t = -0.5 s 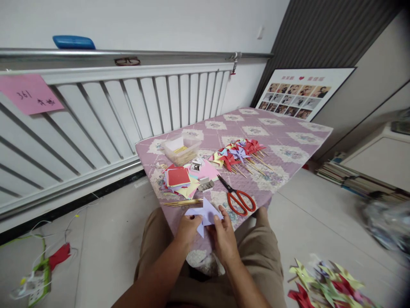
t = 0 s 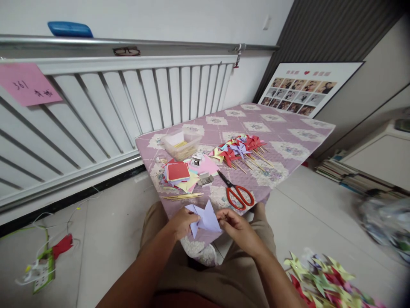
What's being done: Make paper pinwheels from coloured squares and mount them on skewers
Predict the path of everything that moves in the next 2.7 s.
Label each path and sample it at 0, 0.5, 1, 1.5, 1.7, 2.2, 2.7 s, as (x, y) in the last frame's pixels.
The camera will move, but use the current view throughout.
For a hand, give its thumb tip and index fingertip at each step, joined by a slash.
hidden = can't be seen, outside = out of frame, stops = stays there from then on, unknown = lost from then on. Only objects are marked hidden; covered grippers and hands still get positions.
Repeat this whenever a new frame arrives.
right hand: (219, 220)/(216, 219) (215, 225)/(216, 228) (209, 219)/(211, 223) (205, 218)/(209, 221) (205, 217)/(208, 217) (204, 216)/(208, 197) (204, 215)/(208, 197)

